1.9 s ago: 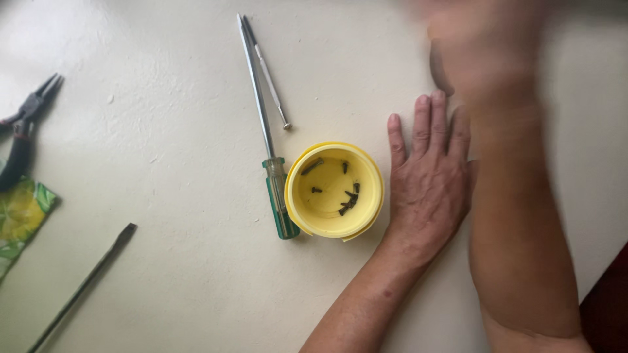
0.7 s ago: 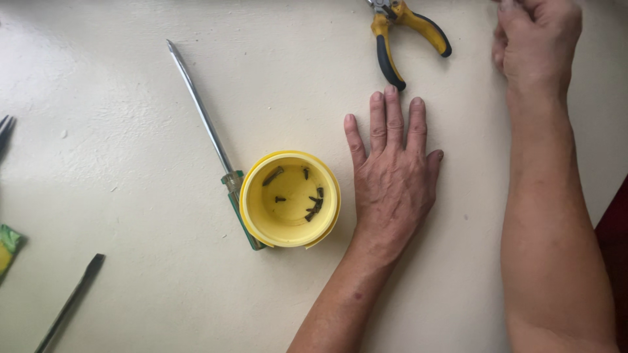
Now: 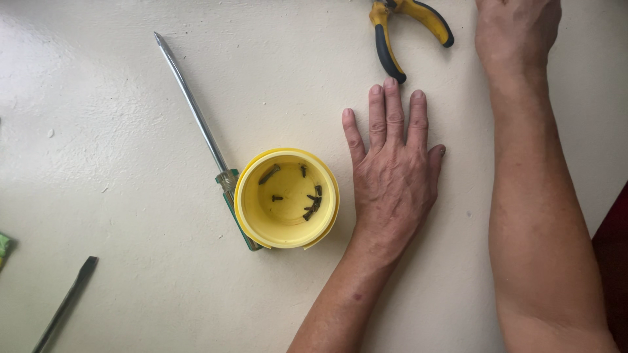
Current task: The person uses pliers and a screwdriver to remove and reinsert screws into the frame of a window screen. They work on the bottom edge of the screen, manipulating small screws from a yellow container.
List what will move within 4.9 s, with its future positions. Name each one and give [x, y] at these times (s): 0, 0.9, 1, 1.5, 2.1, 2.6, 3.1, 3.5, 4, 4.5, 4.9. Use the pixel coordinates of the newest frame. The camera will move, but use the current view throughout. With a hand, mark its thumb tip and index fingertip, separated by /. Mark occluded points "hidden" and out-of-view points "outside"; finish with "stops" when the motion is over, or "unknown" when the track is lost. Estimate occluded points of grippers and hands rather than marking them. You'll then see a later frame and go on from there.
left hand: [442, 147]/[415, 95] [438, 144]/[412, 94] [439, 145]/[412, 95] [443, 145]/[419, 87] [455, 144]/[438, 86] outside outside outside outside outside outside
right hand: outside/[508, 3] outside/[492, 6] [496, 0]/[494, 7] outside/[489, 9] outside/[538, 4] outside outside outside outside outside outside

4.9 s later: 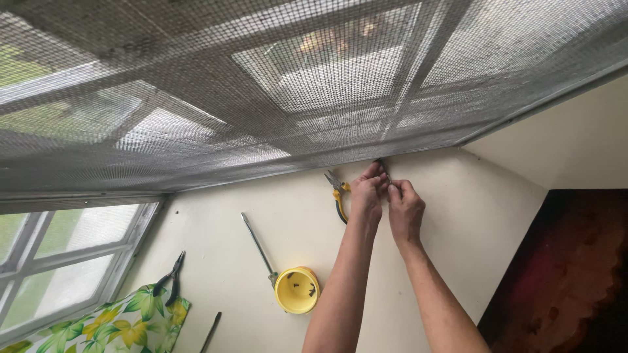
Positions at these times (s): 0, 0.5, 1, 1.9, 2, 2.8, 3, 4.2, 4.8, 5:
small thin metal precision screwdriver: [388, 176] [389, 176] [404, 178] [412, 191] [408, 187] [391, 177] [390, 176] [390, 178] [389, 183] [388, 184]
left hand: [379, 177]/[378, 163] [377, 174]/[379, 163] [381, 161]/[382, 164] [371, 167]/[380, 159] [370, 168]/[379, 160] [368, 165]/[378, 163] [369, 164]/[378, 163] [382, 164]/[380, 166] stops
right hand: [392, 186]/[392, 185] [393, 186]/[391, 184] [407, 191]/[405, 186] [419, 203]/[417, 196] [416, 202]/[414, 194] [397, 186]/[396, 181] [396, 185]/[395, 180] [390, 185]/[396, 184] [385, 186]/[387, 191] [385, 188]/[393, 190]

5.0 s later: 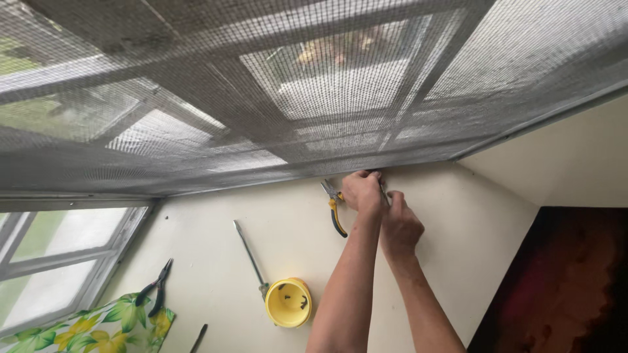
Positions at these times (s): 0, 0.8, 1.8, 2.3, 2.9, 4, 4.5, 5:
left hand: [376, 174]/[375, 177] [339, 196]/[340, 194] [367, 183]/[368, 171] [368, 177]/[377, 170] [361, 178]/[374, 175] [366, 177]/[376, 173] [376, 176]/[377, 174] [376, 172]/[375, 173]

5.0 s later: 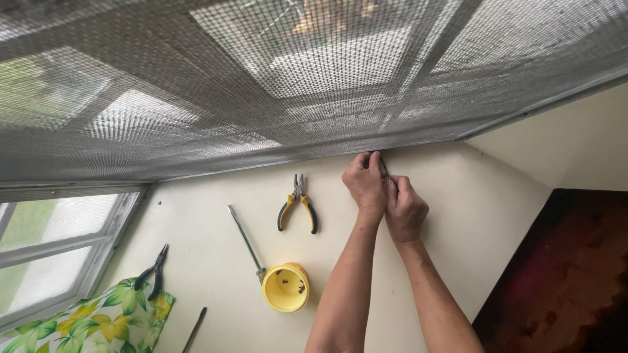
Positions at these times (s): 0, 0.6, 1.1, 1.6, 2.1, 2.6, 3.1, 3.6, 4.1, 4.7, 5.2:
small thin metal precision screwdriver: [385, 172] [390, 170] [387, 169] [387, 169] [385, 163] [368, 192] [390, 209] [393, 211] [401, 192] [386, 175] [384, 174]
left hand: [375, 153]/[375, 154] [378, 170]/[379, 156] [379, 170]/[380, 155] [380, 168]/[379, 154] [380, 163]/[382, 159] [366, 197]/[367, 192] [358, 193]/[366, 191] [351, 156]/[377, 149] [352, 154]/[375, 148] [365, 161]/[373, 155] [361, 158]/[372, 158]
right hand: [391, 180]/[394, 181] [392, 178]/[395, 177] [391, 177]/[394, 178] [390, 176]/[393, 178] [389, 174]/[392, 176] [376, 203]/[380, 206] [390, 222]/[392, 222] [395, 221]/[396, 217] [404, 206]/[405, 202] [392, 184]/[393, 181] [389, 182]/[391, 179]

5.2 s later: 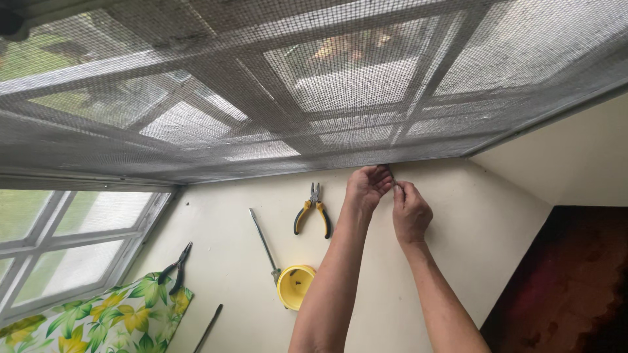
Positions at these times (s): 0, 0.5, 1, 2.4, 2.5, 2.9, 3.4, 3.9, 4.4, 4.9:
left hand: [372, 166]/[383, 167] [370, 164]/[383, 168] [375, 165]/[385, 167] [391, 169]/[388, 169] [391, 168]/[389, 170] [390, 166]/[388, 169] [390, 165]/[388, 170] [391, 167]/[389, 172] [394, 172]/[395, 173] [391, 171]/[390, 170]
right hand: [398, 187]/[400, 184] [397, 188]/[398, 185] [398, 187]/[398, 184] [393, 184]/[399, 199] [393, 184]/[399, 198] [391, 183]/[397, 193] [389, 184]/[397, 189] [395, 183]/[398, 190] [398, 181]/[398, 188] [389, 183]/[394, 192]

